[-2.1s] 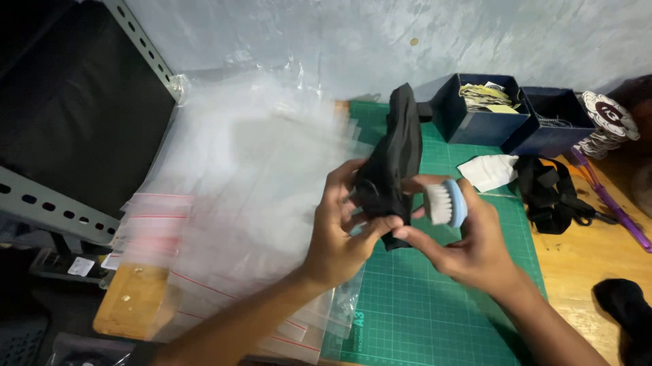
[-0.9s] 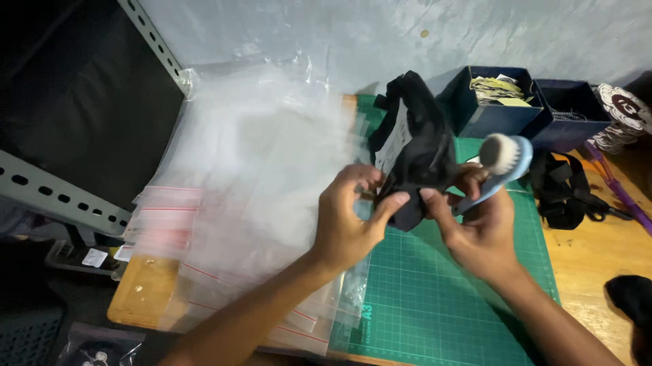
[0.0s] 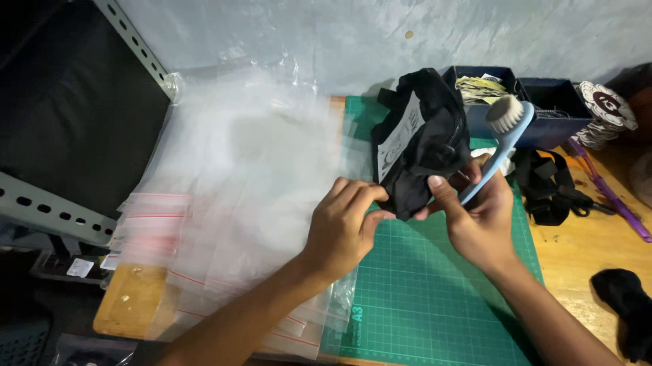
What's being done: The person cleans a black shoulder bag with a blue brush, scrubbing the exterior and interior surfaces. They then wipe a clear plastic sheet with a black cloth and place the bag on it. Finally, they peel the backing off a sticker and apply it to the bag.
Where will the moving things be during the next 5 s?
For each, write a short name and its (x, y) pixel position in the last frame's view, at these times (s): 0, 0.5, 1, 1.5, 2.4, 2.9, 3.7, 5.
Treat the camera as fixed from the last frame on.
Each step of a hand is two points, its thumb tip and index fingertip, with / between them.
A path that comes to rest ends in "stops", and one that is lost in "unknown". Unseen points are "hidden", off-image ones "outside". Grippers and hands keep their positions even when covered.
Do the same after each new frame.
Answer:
black shoulder bag with white patch: (423, 140) (426, 143) (428, 154) (394, 171) (415, 155) (421, 146) (410, 145) (425, 163)
light blue brush: (502, 144) (526, 144) (527, 146) (514, 158) (517, 154) (431, 177) (442, 192) (495, 163)
left hand: (391, 209)/(385, 199) (394, 210)/(383, 209) (404, 213)/(399, 218) (381, 197)/(386, 204) (401, 207)/(394, 204) (381, 198)/(391, 188) (364, 186)/(377, 177) (392, 210)/(387, 193)
right hand: (433, 179)/(463, 186) (442, 171)/(481, 178) (435, 180)/(448, 185) (449, 183)/(471, 159) (441, 179)/(482, 202) (444, 181)/(463, 189) (451, 201)/(473, 197) (501, 166)/(528, 192)

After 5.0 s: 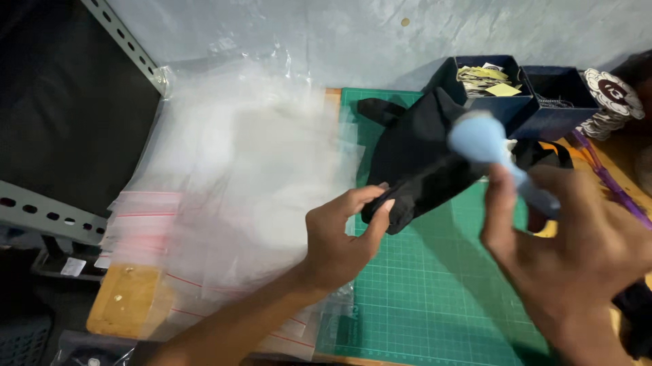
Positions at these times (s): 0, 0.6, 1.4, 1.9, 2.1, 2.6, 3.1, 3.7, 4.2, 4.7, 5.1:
black shoulder bag with white patch: (423, 158) (423, 164) (444, 204) (443, 205) stops
light blue brush: (496, 157) (494, 170) (443, 163) (429, 224) (436, 183) (457, 157) (429, 182) (443, 176) (436, 174) (446, 151) (436, 175)
left hand: (388, 207)/(383, 189) (394, 211)/(391, 195) (405, 234)/(420, 230) (416, 260)/(389, 193) (415, 255)/(389, 194) (417, 260)/(394, 192) (418, 263)/(400, 205) (418, 261)/(397, 203) (418, 261)/(398, 204) (419, 260)/(391, 195) (421, 260)/(395, 191)
right hand: (502, 160)/(530, 187) (502, 171)/(520, 208) (454, 164)/(466, 179) (441, 214)/(464, 233) (446, 184)/(459, 181) (458, 163)/(475, 161) (432, 180)/(446, 187) (442, 176)/(466, 189) (434, 174)/(456, 180) (448, 152)/(466, 162) (442, 175)/(455, 176)

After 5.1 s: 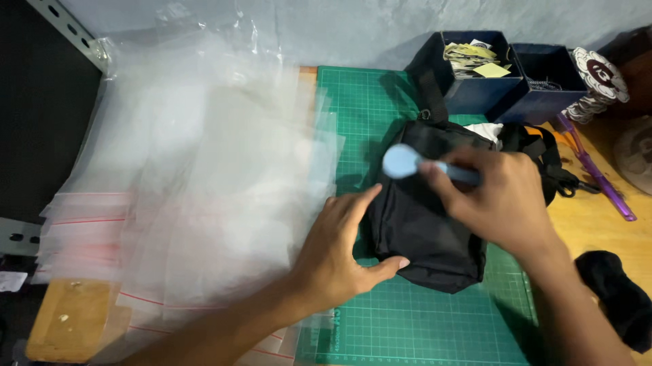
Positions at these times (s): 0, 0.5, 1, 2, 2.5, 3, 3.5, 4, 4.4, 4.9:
black shoulder bag with white patch: (430, 206) (412, 181) (416, 180) (415, 180) (414, 179) (410, 185) stops
light blue brush: (421, 167) (462, 218) (478, 195) (418, 216) (399, 202) (418, 161) (422, 152) (479, 175) (476, 154) (459, 139)
left hand: (405, 261)/(378, 187) (346, 225)/(379, 194) (406, 249)/(400, 238) (405, 274)/(367, 221) (409, 278)/(357, 213) (410, 278)/(372, 213) (412, 273)/(366, 230) stops
right hand: (427, 168)/(441, 168) (467, 223)/(478, 231) (486, 196)/(503, 195) (422, 219)/(426, 218) (404, 206)/(409, 208) (430, 170)/(428, 176) (426, 158)/(434, 159) (492, 182)/(500, 185) (484, 162)/(488, 157) (462, 145)/(472, 145)

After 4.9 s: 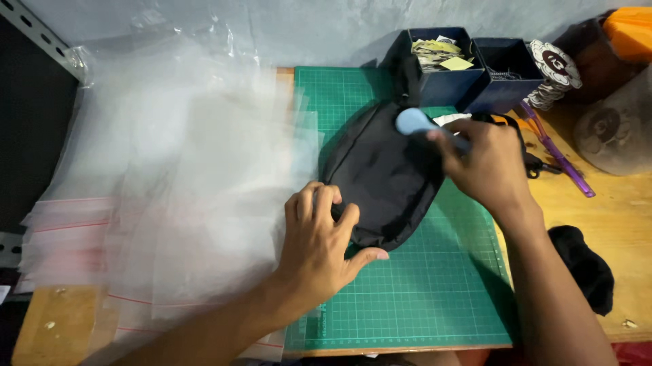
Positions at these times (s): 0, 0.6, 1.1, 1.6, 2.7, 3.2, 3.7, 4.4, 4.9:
black shoulder bag with white patch: (385, 175) (378, 176) (414, 127) (375, 178) (387, 135) (372, 135) (356, 127) (354, 125) (340, 120)
light blue brush: (428, 129) (430, 112) (511, 208) (418, 306) (457, 191) (422, 198) (450, 145) (377, 184) (388, 184)
left hand: (390, 255)/(346, 222) (392, 267)/(344, 227) (395, 266)/(332, 192) (350, 231)/(336, 205) (333, 200)/(341, 198) (341, 200)/(334, 198) (343, 200)/(340, 192) (335, 195)/(324, 185) (321, 181)/(319, 176)
right hand: (431, 134)/(440, 134) (411, 152)/(450, 133) (510, 118)/(522, 118) (408, 196)/(445, 233) (453, 149)/(469, 174) (400, 194)/(437, 182) (368, 186)/(404, 107) (391, 187)/(424, 197) (390, 195)/(420, 194)

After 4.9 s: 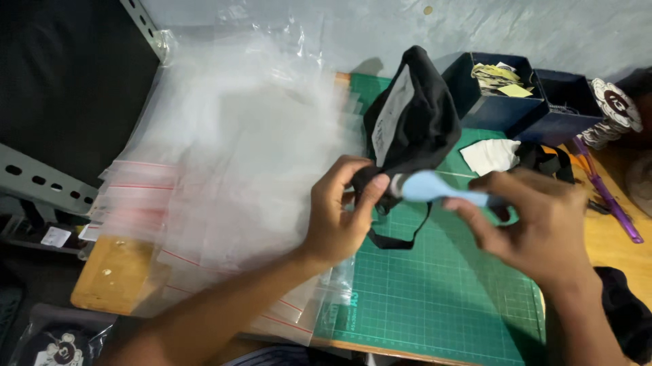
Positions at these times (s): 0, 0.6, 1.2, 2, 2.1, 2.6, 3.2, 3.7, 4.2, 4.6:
black shoulder bag with white patch: (410, 124) (400, 123) (393, 125) (444, 117) (421, 121) (472, 153) (435, 165) (426, 178) (426, 172) (421, 173)
light blue brush: (443, 191) (452, 196) (510, 149) (592, 146) (542, 145) (435, 196) (517, 134) (472, 222) (469, 203) (500, 180)
left hand: (382, 179)/(378, 174) (387, 191)/(377, 181) (390, 193)/(378, 180) (407, 212)/(399, 209) (403, 199)/(400, 177) (409, 223)/(398, 211) (385, 201)/(397, 183) (416, 257)/(408, 210) (418, 256)/(408, 222) (415, 249)/(402, 227)
right hand: (444, 202)/(474, 205) (453, 207)/(480, 207) (508, 157)/(534, 174) (488, 167)/(532, 189) (459, 167)/(491, 189) (450, 212)/(471, 216) (521, 146)/(533, 168) (477, 223)/(496, 242) (470, 207)/(489, 217) (502, 177)/(524, 180)

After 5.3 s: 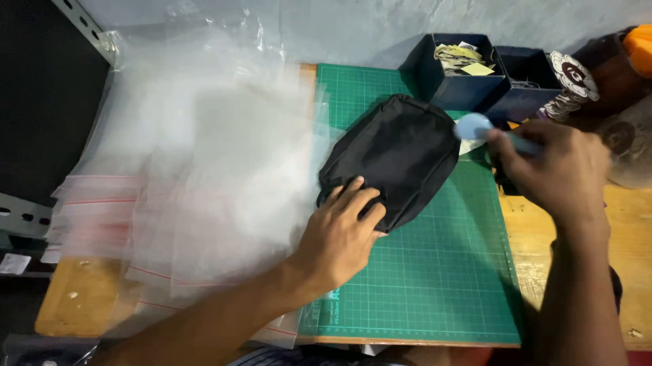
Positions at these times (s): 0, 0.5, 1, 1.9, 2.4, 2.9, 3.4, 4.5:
black shoulder bag with white patch: (390, 163) (391, 155) (391, 158) (408, 151) (413, 165) (414, 161) (420, 165) (378, 168)
light blue brush: (492, 135) (466, 154) (467, 127) (599, 146) (566, 201) (560, 202) (559, 204) (566, 275)
left hand: (377, 230)/(379, 215) (379, 212)/(380, 197) (362, 211)/(375, 204) (370, 203)/(369, 188) (340, 188)/(350, 181) (344, 187)/(354, 187) (344, 190)/(354, 190) (328, 194)/(316, 157)
right hand: (487, 131)/(517, 147) (470, 152)/(487, 165) (474, 128)/(501, 159) (611, 158)/(611, 187) (579, 208)/(582, 214) (567, 206)/(573, 212) (567, 206)/(576, 214) (413, 134)/(396, 115)

